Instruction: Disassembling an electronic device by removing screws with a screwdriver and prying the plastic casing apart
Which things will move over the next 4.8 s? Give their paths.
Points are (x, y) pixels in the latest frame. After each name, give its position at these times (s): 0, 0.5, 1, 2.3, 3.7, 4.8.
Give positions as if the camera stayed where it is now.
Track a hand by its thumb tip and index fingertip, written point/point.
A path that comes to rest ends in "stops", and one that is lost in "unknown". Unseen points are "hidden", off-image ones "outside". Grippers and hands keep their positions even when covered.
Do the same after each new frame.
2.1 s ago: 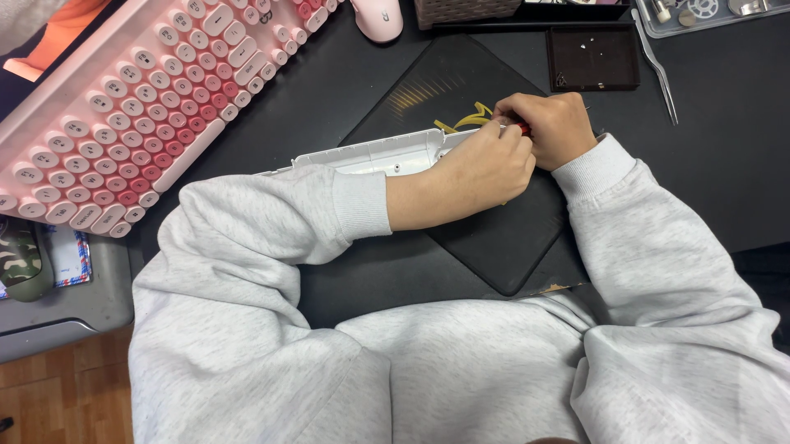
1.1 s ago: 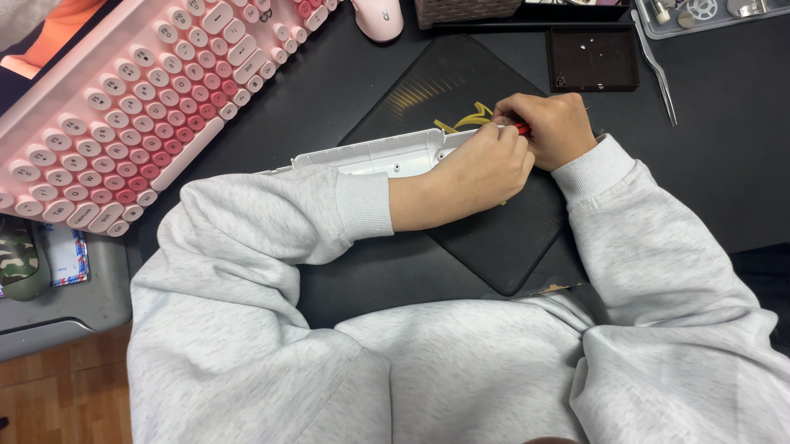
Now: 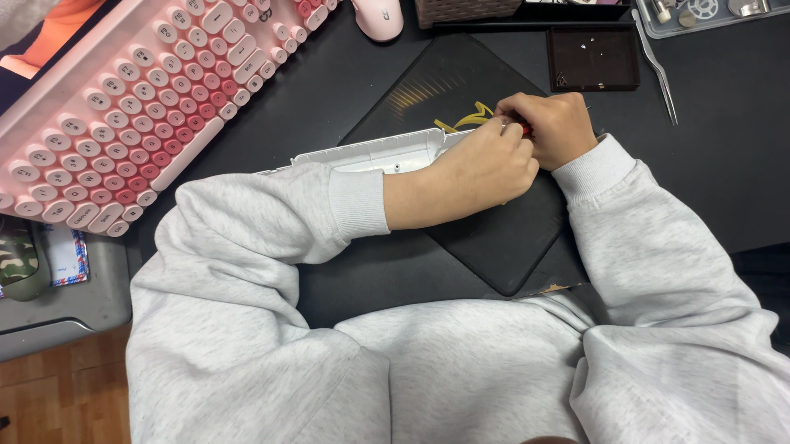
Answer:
red-handled screwdriver: (526, 128) (527, 129) (526, 129) (546, 113) (562, 111) (556, 104)
left hand: (511, 164)/(510, 160) (509, 164)/(509, 160) (509, 161)/(507, 155) (506, 82)/(508, 90) (521, 82)/(521, 102) (496, 129)/(498, 138)
right hand: (496, 116)/(503, 114) (496, 115)/(504, 114) (498, 115)/(504, 114) (531, 93)/(529, 95) (546, 94)/(541, 94) (540, 80)/(536, 83)

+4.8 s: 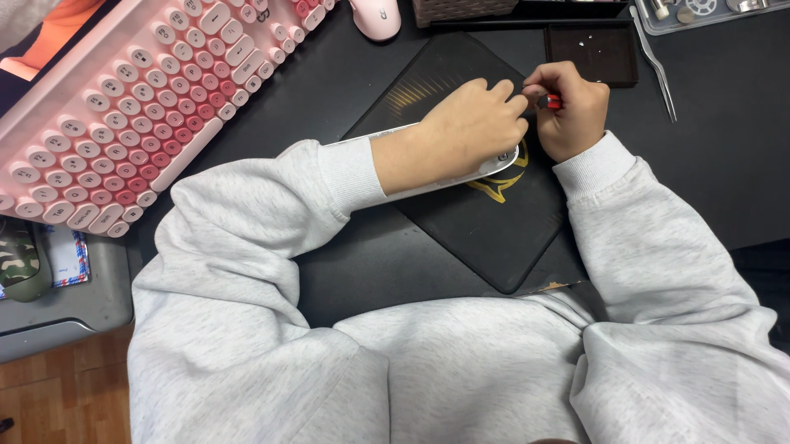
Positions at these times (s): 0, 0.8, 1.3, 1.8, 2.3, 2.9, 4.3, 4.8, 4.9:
red-handled screwdriver: (554, 102) (548, 106) (545, 108) (532, 116) (529, 119) (529, 119) (530, 119) (541, 109) (549, 101)
left hand: (494, 128)/(496, 136) (513, 152)/(504, 158) (503, 153)/(497, 167) (503, 152)/(500, 168) (503, 151)/(500, 166) (505, 148)/(501, 162) (515, 144)/(506, 155) (519, 126)/(521, 131) (518, 112)/(522, 118)
right hand: (538, 78)/(534, 81) (531, 83)/(525, 88) (529, 85)/(522, 92) (516, 96)/(508, 104) (513, 97)/(507, 108) (513, 98)/(507, 108) (523, 99)/(508, 107) (534, 104)/(518, 94) (540, 96)/(529, 84)

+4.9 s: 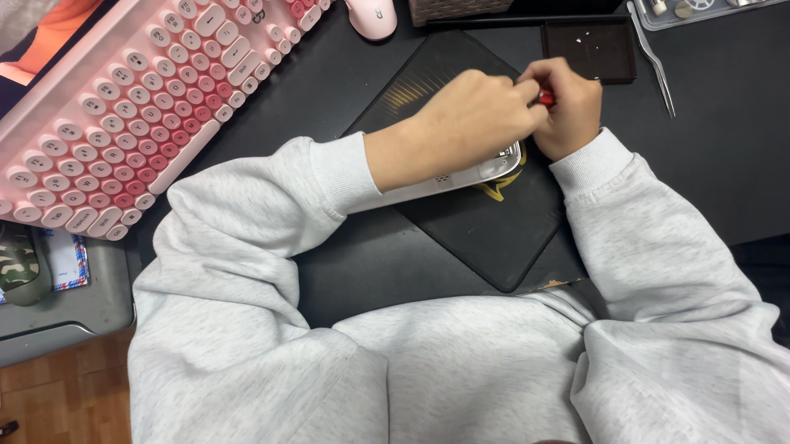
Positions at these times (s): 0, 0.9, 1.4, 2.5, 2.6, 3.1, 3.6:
white plastic device casing: (393, 183) (393, 183) (393, 183) (386, 169) (387, 169) (393, 168) (399, 166)
red-handled screwdriver: (546, 99) (578, 101) (557, 32) (538, 24) (539, 25) (536, 35) (535, 32)
small black plastic part: hidden (540, 69) hidden (507, 37) stops
left hand: (514, 111)/(518, 117) (526, 87)/(528, 84) (475, 154)/(472, 81) (436, 201)/(452, 132) (436, 200)/(452, 132) (444, 201)/(458, 134) (451, 202)/(464, 136)
right hand: (537, 94)/(525, 82) (548, 80)/(549, 80) (557, 32)/(539, 28) (521, 27)/(533, 20) stops

